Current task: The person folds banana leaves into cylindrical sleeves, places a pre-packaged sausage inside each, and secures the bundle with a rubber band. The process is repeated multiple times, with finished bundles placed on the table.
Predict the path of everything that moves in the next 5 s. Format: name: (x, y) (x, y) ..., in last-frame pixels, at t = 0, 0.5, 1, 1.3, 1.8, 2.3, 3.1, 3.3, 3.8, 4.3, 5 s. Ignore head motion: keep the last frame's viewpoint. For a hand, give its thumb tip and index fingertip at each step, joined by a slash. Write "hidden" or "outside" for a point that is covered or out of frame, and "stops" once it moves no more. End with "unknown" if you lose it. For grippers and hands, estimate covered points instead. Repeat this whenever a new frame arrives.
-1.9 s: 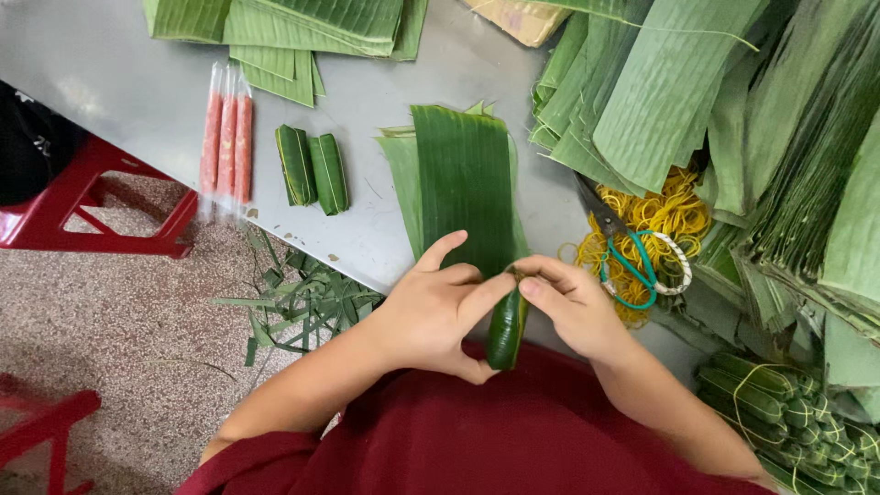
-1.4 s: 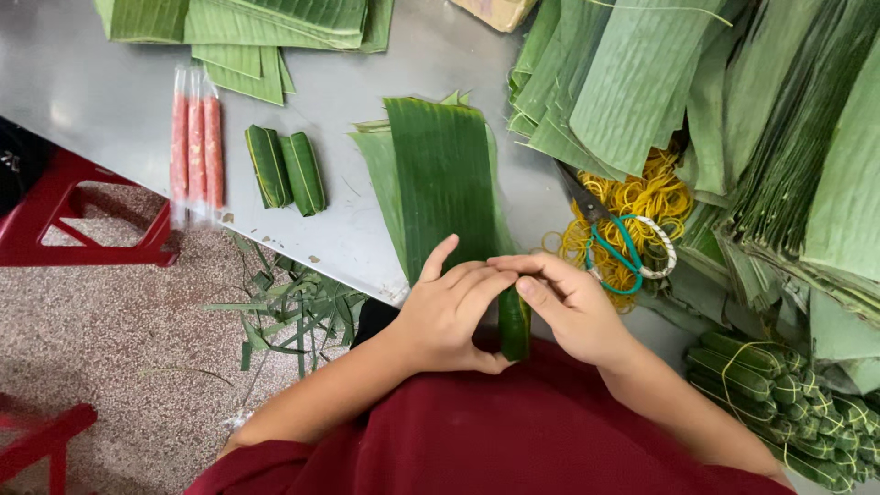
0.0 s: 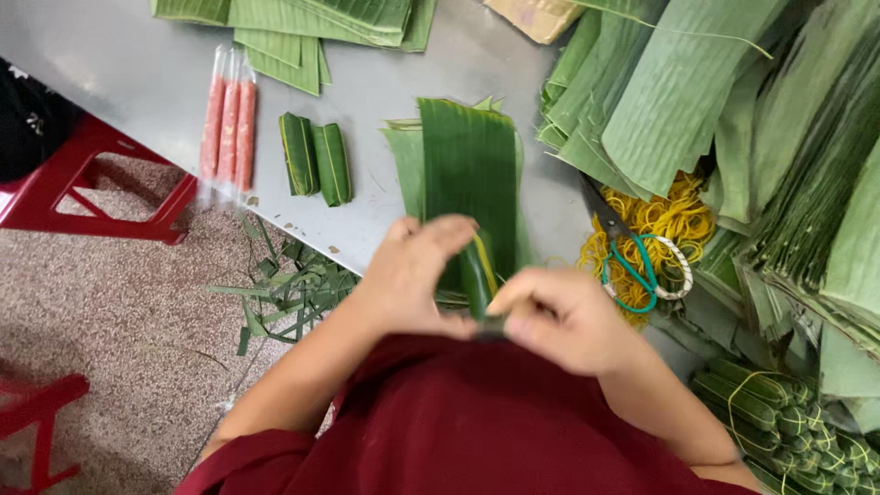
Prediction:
banana leaf bundle: (478, 275) (466, 253) (476, 287) (481, 248) (465, 322) (312, 162) stops
glossy banana leaf wrapper: (469, 179) (469, 179) (469, 179) (469, 179) (469, 179) (473, 192) (528, 192) (449, 187) (468, 224) (461, 211) (461, 211)
narrow banana leaf liner: hidden hidden hidden hidden hidden hidden hidden hidden (604, 27) (424, 135) (398, 179)
yellow rubber band: (492, 305) (469, 280) (493, 280) (499, 269) (478, 329) (410, 260) (315, 164) stops
left hand: (475, 326)/(471, 232) (430, 261)/(470, 205) (502, 307)/(446, 236) (506, 300)/(471, 196) (456, 383)/(495, 259) (326, 217)/(320, 140) (462, 249)/(465, 216) (435, 224)/(424, 187) (446, 231)/(415, 170) (425, 226)/(432, 211) (388, 192)/(419, 185)
right hand: (517, 311)/(508, 309) (477, 321)/(484, 308) (502, 274)/(494, 214) (491, 299)/(472, 254) (507, 277)/(486, 290) (457, 300)/(460, 252) (567, 267)/(578, 240) (542, 216)/(533, 193) (635, 44)/(643, 27) (486, 261)/(479, 227) (526, 265)/(527, 241)

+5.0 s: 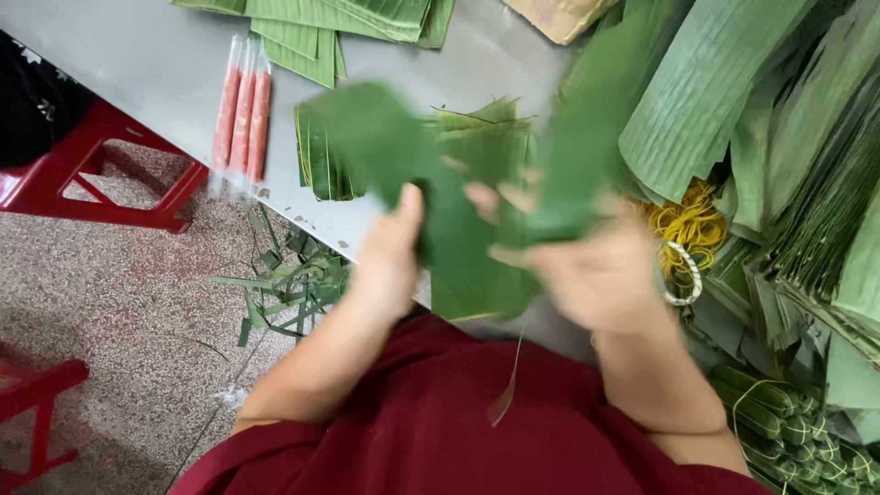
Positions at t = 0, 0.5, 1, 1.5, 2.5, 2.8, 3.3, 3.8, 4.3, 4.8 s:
narrow banana leaf liner: (413, 172) (242, 146) (282, 180) (159, 250) (460, 325) (481, 277) (484, 217) (490, 216) stops
pink packaged sausage: (225, 117) (225, 117) (225, 117) (225, 117) (225, 117) (225, 117) (241, 92) (463, 240) (486, 263) (493, 263)
left hand: (402, 185)/(432, 179) (229, 156)/(248, 117) (245, 186)/(264, 157) (169, 246)/(172, 215) (484, 309)/(468, 289) (465, 297)/(459, 278) (248, 106)/(225, 105) (437, 243)/(447, 227) (448, 261)/(435, 269) (478, 280)/(482, 256)
right hand: (540, 263)/(541, 239) (509, 257)/(500, 250) (493, 275)/(480, 286) (413, 313)/(405, 282) (476, 277)/(508, 270) (501, 277)/(498, 256) (480, 288)/(457, 261) (489, 274)/(491, 246) (507, 269)/(524, 274) (501, 285)/(494, 258)

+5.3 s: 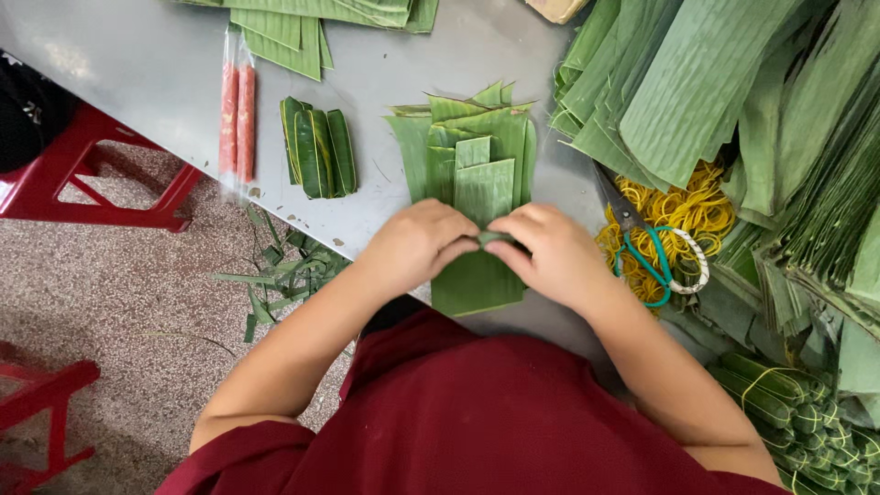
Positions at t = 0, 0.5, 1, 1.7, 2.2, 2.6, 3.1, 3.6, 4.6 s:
glossy banana leaf wrapper: (477, 275) (477, 275) (468, 241) (476, 231) (467, 224) (464, 209) (467, 177) (468, 176) (465, 158)
narrow banana leaf liner: (484, 199) (478, 176) (459, 187) (476, 231) hidden hidden hidden hidden hidden
pink packaged sausage: (466, 241) (454, 220) (441, 199) hidden hidden hidden hidden hidden hidden
left hand: (472, 251)/(471, 233) (463, 208)/(457, 192) (455, 315)/(458, 296) (468, 272)/(472, 257) (462, 236)/(455, 223) (467, 225)/(464, 202) (459, 200)/(460, 173) (457, 200)/(460, 177) (462, 178)/(463, 152)
right hand: (491, 249)/(495, 230) (490, 217)/(480, 193) (481, 221)/(473, 191) (488, 285)/(484, 253) (477, 255)/(478, 226) (477, 228)/(479, 196) (477, 199)/(485, 146) (493, 138)/(498, 60) (484, 185)/(474, 162)

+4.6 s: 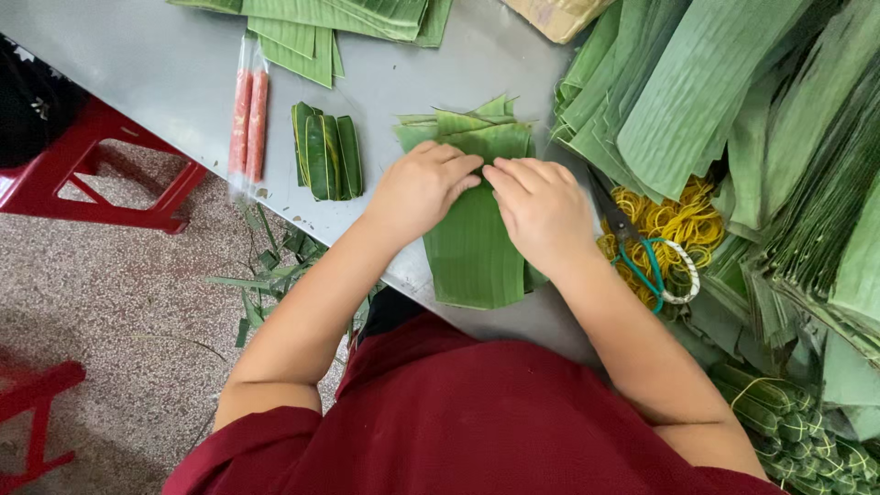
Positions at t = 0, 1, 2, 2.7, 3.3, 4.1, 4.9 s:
glossy banana leaf wrapper: (483, 168) (465, 213) (500, 283) (515, 278) (522, 283) (489, 281) (467, 233)
yellow rubber band: hidden hidden hidden hidden hidden (513, 268) (456, 263)
left hand: (474, 187)/(476, 162) (475, 233)/(465, 207) (486, 291)/(504, 238) (494, 332)/(507, 235) (496, 315)/(516, 246) (457, 328)/(494, 230) (435, 246)/(469, 193)
right hand: (496, 194)/(488, 171) (486, 255)/(488, 197) (472, 298)/(472, 261) (534, 235)/(515, 213) (553, 253)/(531, 236) (540, 256)/(528, 252) (464, 313)/(469, 291)

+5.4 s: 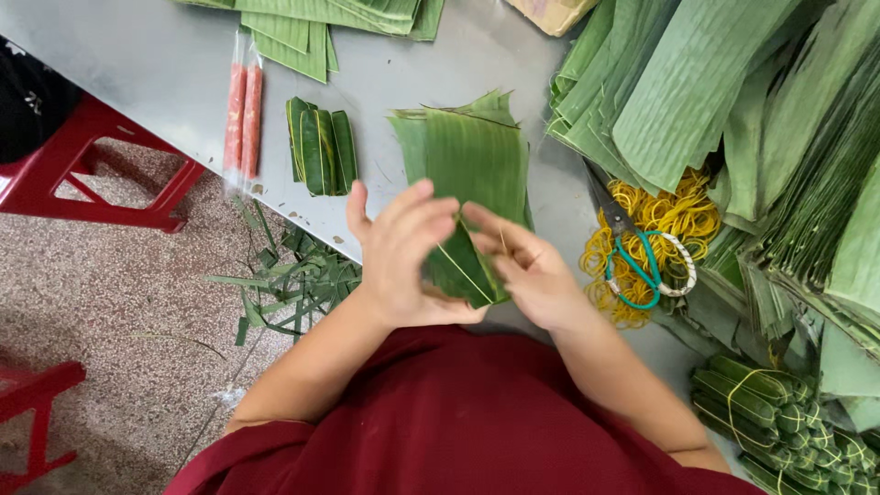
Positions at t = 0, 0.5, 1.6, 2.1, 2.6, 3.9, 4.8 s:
glossy banana leaf wrapper: (465, 264) (483, 273) (276, 154) (276, 175) stops
yellow rubber band: (465, 271) (471, 273) hidden hidden (266, 173) stops
large pale banana leaf: (858, 241) (858, 241) outside outside outside (589, 107) (428, 107)
left hand: (494, 299)/(444, 213) (484, 334)/(487, 221) (289, 165)/(260, 122) (370, 173)/(297, 102) (521, 246)/(531, 205) (511, 163)/(500, 123) (457, 193)/(479, 167)
right hand: (492, 258)/(476, 214) (503, 269)/(477, 242) (840, 254)/outside (875, 295)/outside outside (861, 225)/(796, 235) (856, 192)/outside

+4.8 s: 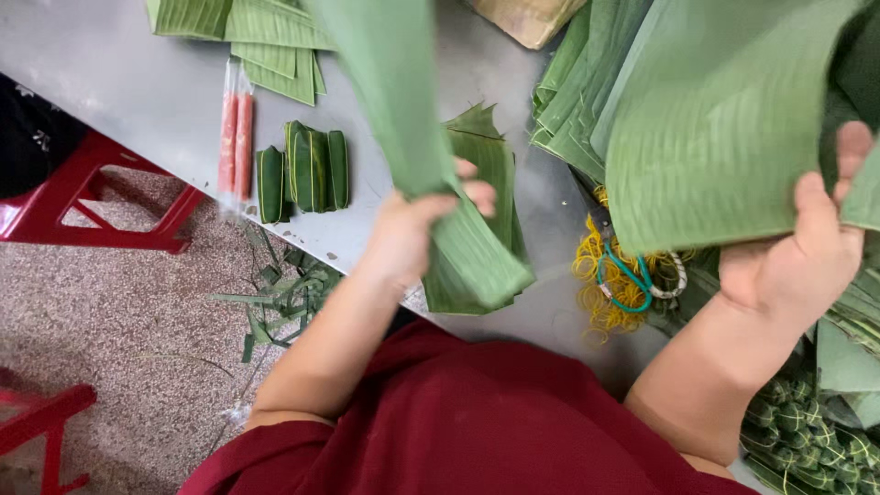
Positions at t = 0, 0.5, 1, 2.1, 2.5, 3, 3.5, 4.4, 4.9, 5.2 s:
large pale banana leaf: (406, 117) (447, 81) (317, 203) (264, 56) (339, 106) (113, 241) (405, 119) (311, 182) (477, 168) (578, 209)
wide banana leaf piece: (722, 124) (614, 138) (257, 92) (376, 248) (500, 122) (778, 60) (667, 73) stops
left hand: (442, 198)/(463, 173) (558, 174)/(562, 148) (329, 155)/(251, 114) (393, 187)/(386, 134) (434, 240)/(439, 179) (186, 334)/(225, 323) (465, 213)/(463, 187) (273, 148)/(306, 137) (480, 232)/(506, 213) (492, 264)/(520, 260)
right hand: (818, 179)/(864, 119) (764, 206)/(749, 190) outside/(871, 219) (526, 235)/(494, 201) (543, 184)/(524, 163) (754, 70)/(758, 53) (507, 209)/(502, 182) (749, 173)/(744, 159) (492, 236)/(558, 148) (566, 204)/(578, 136)

